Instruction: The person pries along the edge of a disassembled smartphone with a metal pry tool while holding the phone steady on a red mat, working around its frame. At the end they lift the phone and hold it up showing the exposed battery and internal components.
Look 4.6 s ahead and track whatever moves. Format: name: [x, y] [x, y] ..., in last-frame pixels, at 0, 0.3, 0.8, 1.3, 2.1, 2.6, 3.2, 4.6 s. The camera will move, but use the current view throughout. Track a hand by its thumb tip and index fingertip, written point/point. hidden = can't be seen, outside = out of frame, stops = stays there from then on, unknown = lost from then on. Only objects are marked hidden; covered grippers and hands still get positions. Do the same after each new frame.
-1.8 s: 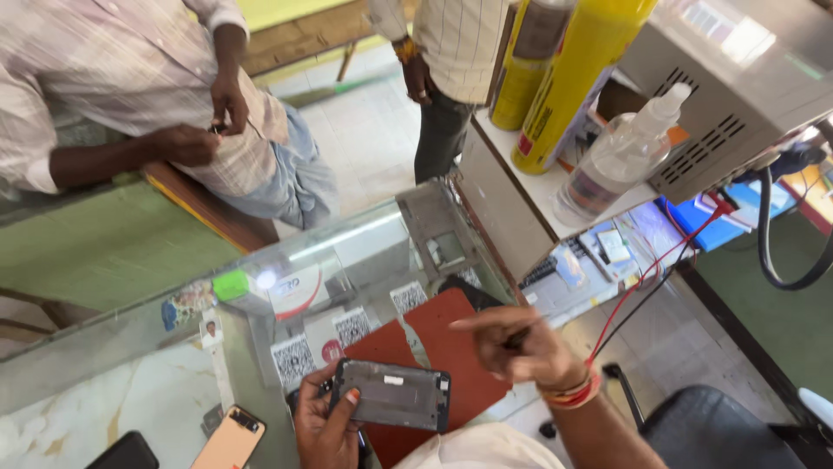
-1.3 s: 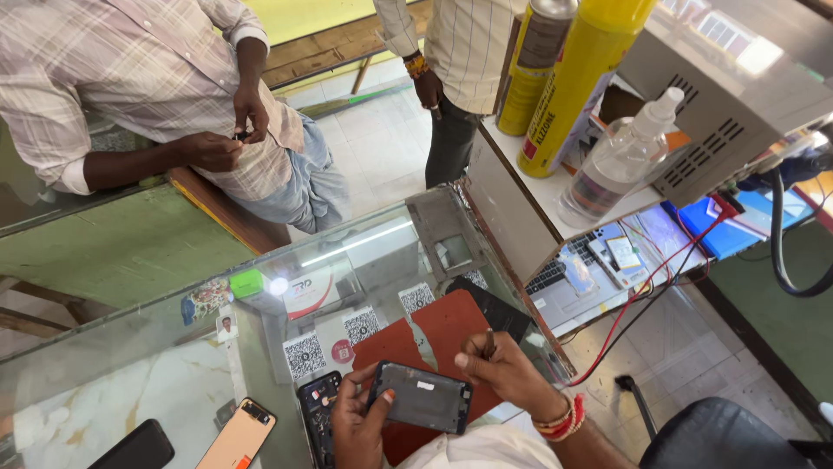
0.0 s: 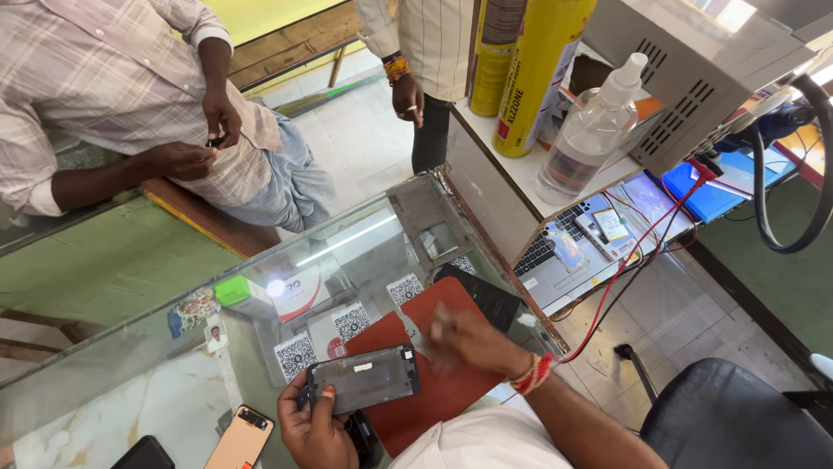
disassembled smartphone with exposed battery: [363, 379] [363, 379] [397, 376] [426, 374] [475, 380] stops
thin metal pry tool: [444, 320] [466, 310] [482, 288] [494, 284] [488, 340] [478, 342] [479, 346] [484, 346]
left hand: [327, 386]/[306, 369] [326, 388]/[305, 371] [361, 373]/[350, 353] [400, 361]/[393, 341] [451, 359]/[445, 340] stops
right hand: [430, 320]/[424, 338] [437, 306]/[422, 313] [470, 302]/[464, 292] [493, 300]/[483, 290] [455, 339]/[457, 332] [450, 339]/[452, 334] [450, 347]/[451, 343] [457, 337]/[460, 336]

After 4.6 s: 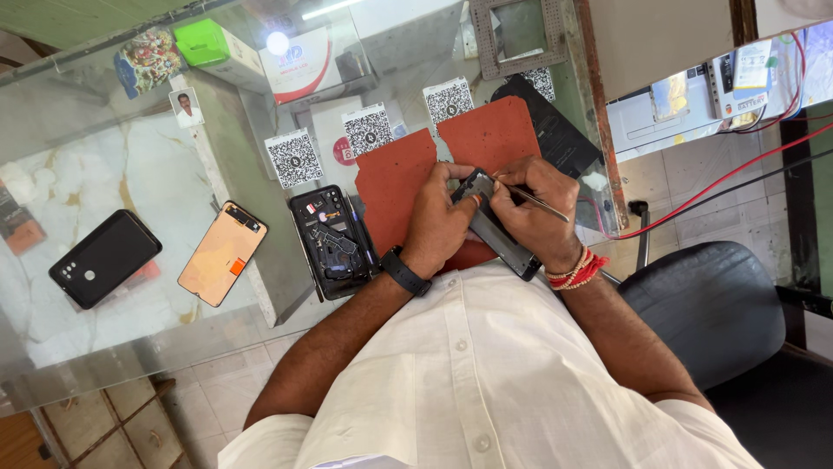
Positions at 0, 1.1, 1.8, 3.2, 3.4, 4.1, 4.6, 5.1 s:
thin metal pry tool: [531, 198] [525, 222] stops

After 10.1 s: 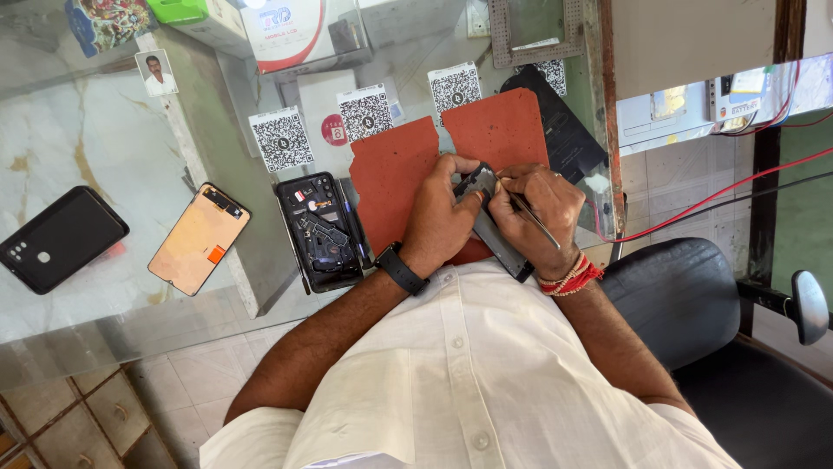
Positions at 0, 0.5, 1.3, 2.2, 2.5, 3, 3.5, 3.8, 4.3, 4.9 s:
disassembled smartphone with exposed battery: [493, 220] [493, 220] [495, 221] [501, 222] [506, 231] [471, 200] [429, 180] [428, 183] [422, 197] [323, 222]
thin metal pry tool: [532, 218] [536, 219] [532, 215] [605, 176] [549, 164] [572, 193] [573, 186] [556, 195] [583, 178] [514, 211]
left hand: [478, 191]/[476, 167] [479, 191]/[475, 168] [479, 191]/[477, 168] [485, 209]/[486, 179] [494, 241]/[496, 211] [451, 225]/[444, 195] [387, 198]/[363, 166] [387, 211]/[361, 177] [383, 243]/[351, 216] [266, 283]/[244, 262]
right hand: [496, 180]/[510, 187] [498, 178]/[512, 186] [493, 178]/[506, 184] [592, 177]/[562, 179] [510, 204]/[517, 204] [536, 216]/[539, 215] [542, 204]/[535, 212] [519, 229]/[513, 216] [540, 199]/[539, 198] [490, 255]/[478, 267]

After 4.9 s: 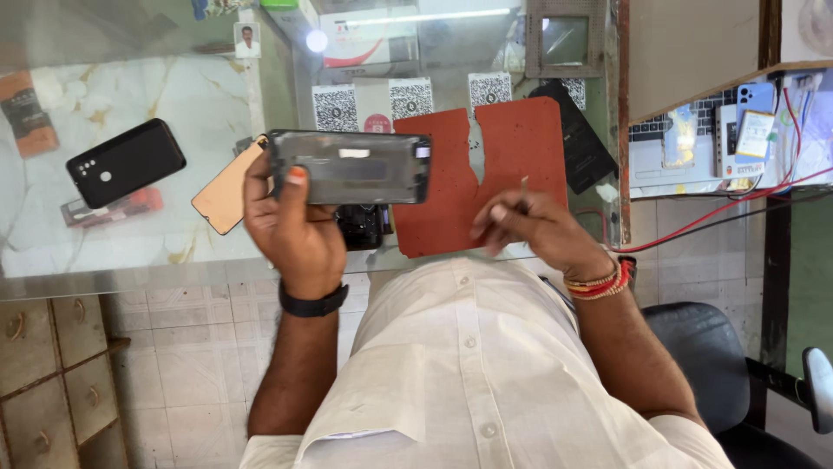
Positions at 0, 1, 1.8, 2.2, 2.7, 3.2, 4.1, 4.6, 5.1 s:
disassembled smartphone with exposed battery: [349, 167] [490, 174] [461, 173] [461, 173] [461, 173] [462, 174] [498, 123] [451, 92] [428, 106]
thin metal pry tool: [523, 198] [517, 192] [498, 125] [494, 139] [494, 139] [494, 139] hidden hidden hidden
left hand: [295, 171]/[281, 152] [443, 175]/[445, 164] [279, 276]/[280, 258] [188, 383]/[192, 365] [177, 419]/[181, 403] [258, 340]/[250, 324] [299, 261]/[295, 249] [297, 273]/[295, 261] [309, 271]/[305, 260]
right hand: [497, 210]/[484, 224] [468, 219]/[492, 168] [477, 153]/[480, 141] [441, 203]/[452, 180] [415, 245]/[441, 206] [446, 198]/[459, 177] [519, 134]/[466, 114] [485, 85]/[421, 84] [452, 97]/[400, 102]

